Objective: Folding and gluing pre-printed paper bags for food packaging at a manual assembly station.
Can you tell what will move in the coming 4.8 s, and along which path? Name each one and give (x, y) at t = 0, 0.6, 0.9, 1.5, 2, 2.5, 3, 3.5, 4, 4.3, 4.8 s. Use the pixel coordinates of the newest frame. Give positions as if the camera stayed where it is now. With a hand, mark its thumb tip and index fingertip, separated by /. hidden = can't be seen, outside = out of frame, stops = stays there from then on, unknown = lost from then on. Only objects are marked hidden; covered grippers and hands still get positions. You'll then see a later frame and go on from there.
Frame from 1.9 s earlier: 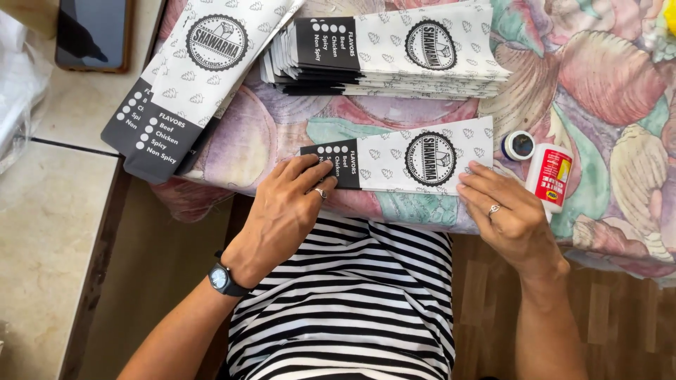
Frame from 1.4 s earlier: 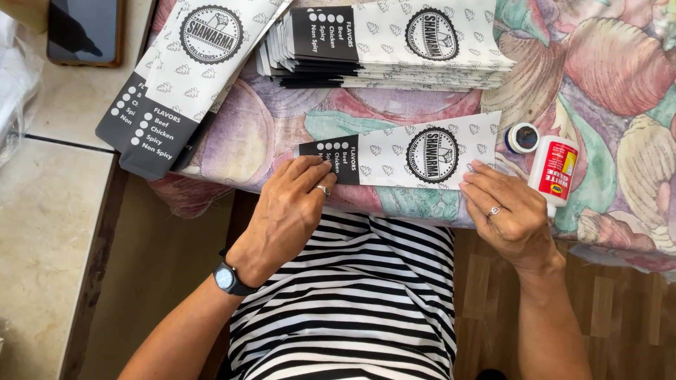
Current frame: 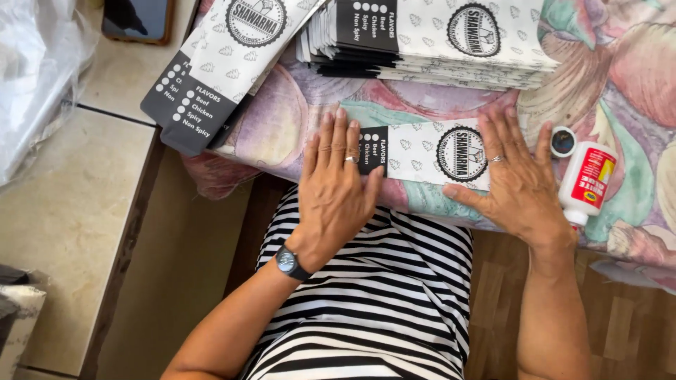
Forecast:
white glue bottle with red nozzle: (586, 184) (586, 184) (586, 184) (586, 184) (589, 193) (608, 207) (595, 198) (595, 205) (405, 170) (532, 181) (602, 193)
printed shawarma paper bag: (433, 154) (428, 156) (431, 154) (230, 37) (245, 56) stops
printed shawarma paper bag: (441, 26) (441, 26) (441, 26) (447, 113) (438, 156) (442, 154) (440, 149) (439, 150) (450, 150) (435, 155) (436, 156)
left hand: (387, 170)/(358, 120) (375, 169)/(347, 118) (412, 198)/(425, 153) (193, 36)/(163, 3) (396, 171)/(406, 153) (402, 152)/(372, 160) (400, 137)/(378, 142) (400, 135)/(381, 139) (408, 137)/(396, 135) (407, 158)/(390, 155) (413, 177)/(414, 155)
right hand: (448, 192)/(483, 114) (453, 227)/(503, 158) (507, 146)/(538, 106) (463, 143)/(457, 134) (567, 195)/(628, 184) (579, 212)/(607, 209) (572, 200)/(606, 192) (574, 203)/(600, 209) (394, 184)/(424, 166) (524, 190)/(561, 173) (539, 188)/(545, 178)

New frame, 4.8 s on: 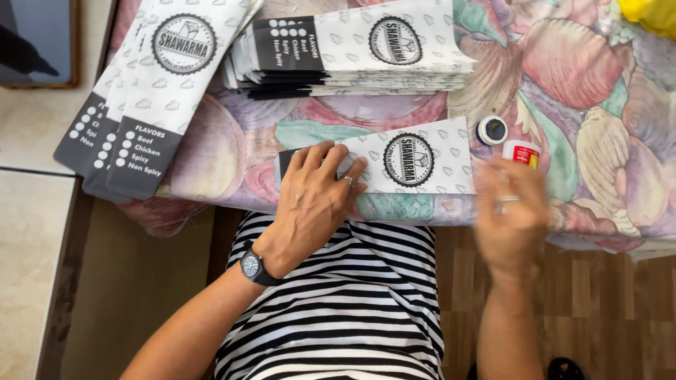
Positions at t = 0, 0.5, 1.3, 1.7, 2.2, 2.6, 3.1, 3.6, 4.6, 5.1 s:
white glue bottle with red nozzle: (521, 160) (521, 160) (521, 160) (521, 160) (521, 160) (521, 160) (521, 160) (521, 160) (521, 160) (516, 182)
printed shawarma paper bag: (380, 161) (379, 160) (409, 207) (386, 160) (375, 172) (377, 171) (376, 166) (376, 168) (146, 77) (153, 92)
printed shawarma paper bag: (361, 41) (361, 41) (361, 41) (361, 41) (361, 41) (361, 41) (361, 41) (361, 41) (386, 116) (379, 150)
left hand: (362, 184)/(361, 162) (364, 193)/(361, 169) (369, 187)/(359, 198) (350, 179)/(351, 174) (356, 224)/(367, 186) (358, 224)/(370, 189) (413, 192)/(411, 168) (335, 183)/(285, 127) (97, 69)/(66, 45) (345, 180)/(350, 161)
right hand: (481, 177)/(483, 167) (411, 190)/(410, 173) (457, 185)/(454, 190) (434, 185)/(432, 189) (367, 237)/(388, 189) (379, 203)/(380, 173) (412, 180)/(435, 135) (406, 195)/(441, 130) (404, 138)/(393, 130) (512, 181)/(549, 163)

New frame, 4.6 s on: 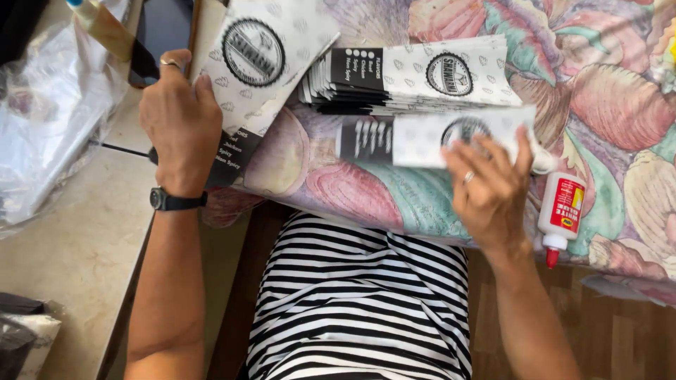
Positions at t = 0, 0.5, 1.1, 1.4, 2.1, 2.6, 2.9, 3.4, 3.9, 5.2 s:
white glue bottle with red nozzle: (561, 211) (555, 214) (516, 193) (564, 198) (475, 190) (452, 181) (558, 204) (569, 201) stops
printed shawarma paper bag: (435, 139) (426, 169) (433, 168) (429, 166) (434, 166) (426, 165) (423, 173) (426, 169) (410, 194) (406, 185)
left hand: (204, 80)/(187, 60) (391, 193)/(397, 176) (392, 157)/(376, 162) (390, 152)/(370, 158) (393, 147)/(376, 153) (401, 161)/(387, 160) (401, 192)/(408, 177) (404, 196)/(410, 175) (403, 216)/(396, 194) (374, 197)/(362, 148)
right hand: (449, 161)/(441, 153) (550, 214)/(589, 200) (489, 202)/(526, 186) (547, 196)/(579, 186) (460, 192)/(488, 183) (442, 191)/(476, 171) (556, 193)/(594, 184) (424, 243)/(446, 176) (434, 218)/(438, 179) (451, 218)/(485, 164)

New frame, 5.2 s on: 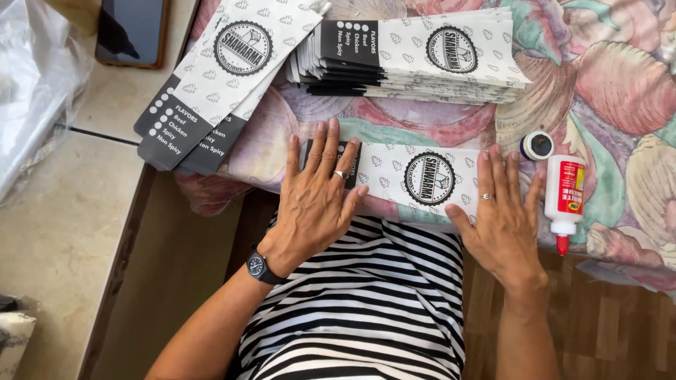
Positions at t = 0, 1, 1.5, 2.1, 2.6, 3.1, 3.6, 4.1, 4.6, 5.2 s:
white glue bottle with red nozzle: (565, 195) (565, 195) (565, 195) (588, 197) (518, 196) (590, 212) (446, 191) (504, 181) (567, 181) (567, 181)
printed shawarma paper bag: (401, 174) (386, 201) (219, 84) (224, 92) stops
printed shawarma paper bag: (423, 47) (423, 47) (428, 135) (424, 167) (428, 164) (428, 161) (428, 160) (418, 166) stops
left hand: (367, 188)/(355, 135) (386, 208)/(412, 190) (199, 60)/(179, 38) (384, 178)/(386, 169) (384, 157)/(366, 162) (384, 154)/(368, 154) (388, 150)/(373, 149) (391, 161)/(371, 163) (402, 188)/(402, 163) (400, 188)/(405, 163)
right hand: (448, 208)/(484, 151) (487, 108)/(497, 95) (456, 160)/(450, 147) (573, 203)/(593, 194) (485, 210)/(528, 189) (568, 210)/(629, 200) (427, 200)/(462, 182) (484, 192)/(521, 173) (533, 187)/(536, 179) (434, 205)/(436, 181)

